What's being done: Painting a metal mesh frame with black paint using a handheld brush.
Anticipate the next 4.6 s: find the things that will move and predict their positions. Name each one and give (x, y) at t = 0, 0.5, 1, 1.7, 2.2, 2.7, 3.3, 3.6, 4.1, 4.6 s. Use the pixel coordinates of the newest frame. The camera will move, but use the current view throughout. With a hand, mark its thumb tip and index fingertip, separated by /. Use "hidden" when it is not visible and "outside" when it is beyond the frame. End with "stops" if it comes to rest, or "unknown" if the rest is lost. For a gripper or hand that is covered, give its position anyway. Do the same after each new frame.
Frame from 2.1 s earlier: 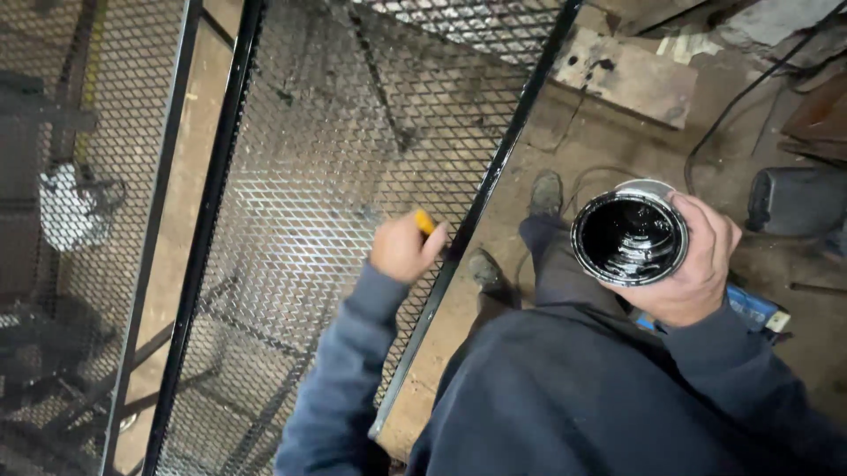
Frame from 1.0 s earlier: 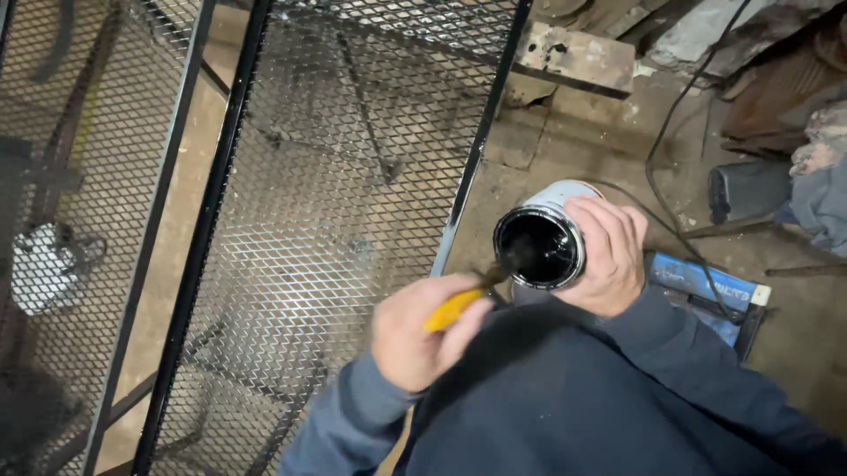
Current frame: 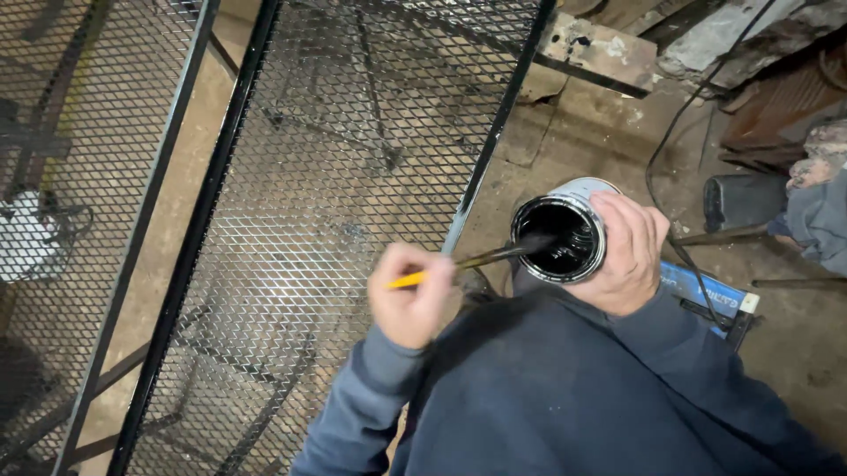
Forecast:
yellow-handled paintbrush: (461, 266) (417, 250) (391, 287) (422, 243) (431, 207) (432, 185) (435, 160) (436, 160) (436, 160) (474, 143)
metal can of black paint: (561, 235) (569, 231) (583, 226) (600, 222) (600, 209) (619, 174) (638, 167) (640, 167) (639, 169) (649, 161)
left hand: (444, 263)/(436, 268) (415, 259)/(410, 250) (400, 280)/(383, 281) (424, 243)/(419, 237) (433, 215)/(424, 201) (438, 170)/(435, 163) (461, 163)/(466, 158) (462, 165)/(463, 161) (461, 162)/(464, 155) (497, 148)/(502, 145)
right hand: (542, 254)/(597, 200) (546, 256)/(605, 194) (559, 254)/(620, 189) (572, 250)/(637, 189) (575, 239)/(637, 171) (594, 209)/(655, 133) (610, 202)/(678, 125) (611, 202)/(681, 126) (611, 203)/(679, 129) (614, 192)/(696, 120)

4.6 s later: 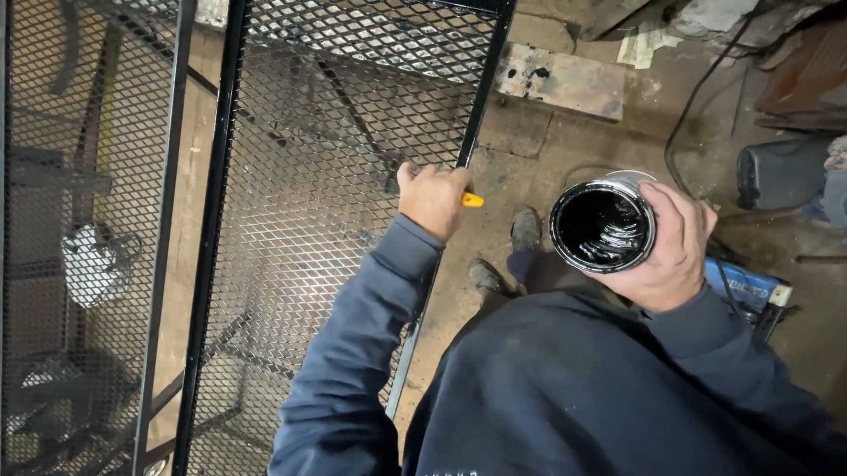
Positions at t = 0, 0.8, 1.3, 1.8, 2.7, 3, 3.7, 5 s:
yellow-handled paintbrush: (439, 194) (409, 219) (407, 273) (399, 338) (432, 222) (430, 241) (413, 302) (351, 345)
metal can of black paint: (603, 225) (588, 198) (566, 210) (556, 296) (575, 242) (582, 209) (568, 202) (473, 240)
left hand: (463, 196)/(468, 193) (416, 228)/(411, 217) (411, 279)/(403, 270) (396, 340)/(392, 330) (436, 221)/(433, 217) (432, 250)/(424, 238) (419, 301)/(417, 293) (358, 359)/(331, 341)
right hand: (575, 250)/(646, 189) (565, 231)/(618, 156) (548, 242)/(586, 167) (536, 316)/(583, 268) (555, 276)/(601, 205) (558, 252)/(603, 167) (542, 252)/(599, 166) (472, 264)/(478, 203)

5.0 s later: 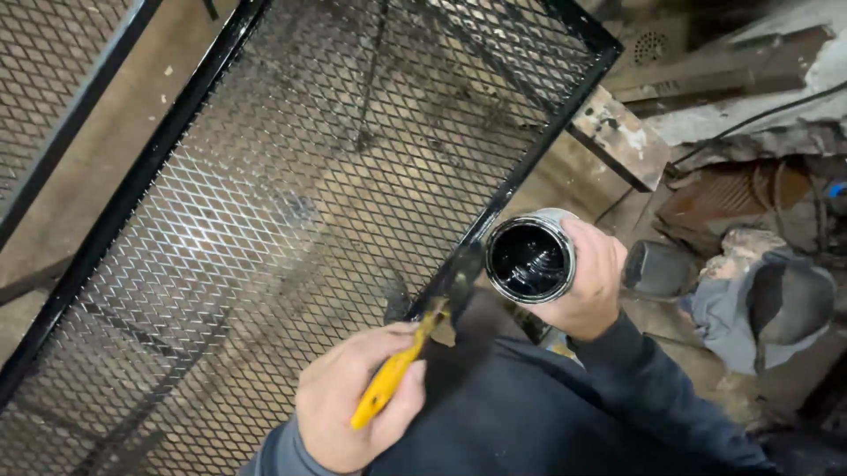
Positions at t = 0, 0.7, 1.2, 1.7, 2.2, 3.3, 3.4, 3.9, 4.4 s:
yellow-handled paintbrush: (417, 341) (539, 292) (532, 307) (339, 360) (345, 381) (398, 299) (382, 336) (370, 365) (353, 393)
metal can of black paint: (532, 257) (554, 272) (557, 277) (532, 320) (520, 376) (550, 348) (549, 348) (546, 340) (531, 339)
left hand: (415, 360)/(396, 331) (551, 307)/(545, 281) (548, 326)/(533, 299) (339, 374)/(334, 361) (345, 382)/(339, 380) (406, 298)/(403, 291) (387, 339)/(381, 331) (373, 367)/(369, 360) (355, 392)/(350, 386)
right hand: (509, 280)/(566, 223) (535, 286)/(592, 245) (533, 299)/(595, 250) (505, 335)/(570, 296) (492, 382)/(557, 358) (525, 372)/(588, 330) (522, 368)/(588, 328) (517, 359)/(581, 318) (506, 364)/(559, 313)

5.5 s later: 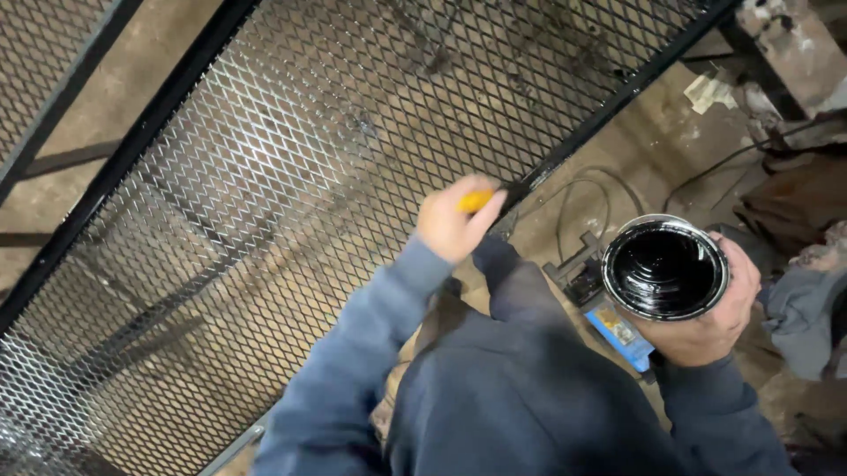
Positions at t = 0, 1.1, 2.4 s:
yellow-handled paintbrush: (492, 197) (324, 360) outside
metal can of black paint: (664, 268) (527, 255) outside
left hand: (503, 200)/(495, 189) (325, 375)/(319, 358) outside
right hand: (615, 283)/(724, 246) (510, 278)/(553, 217) outside

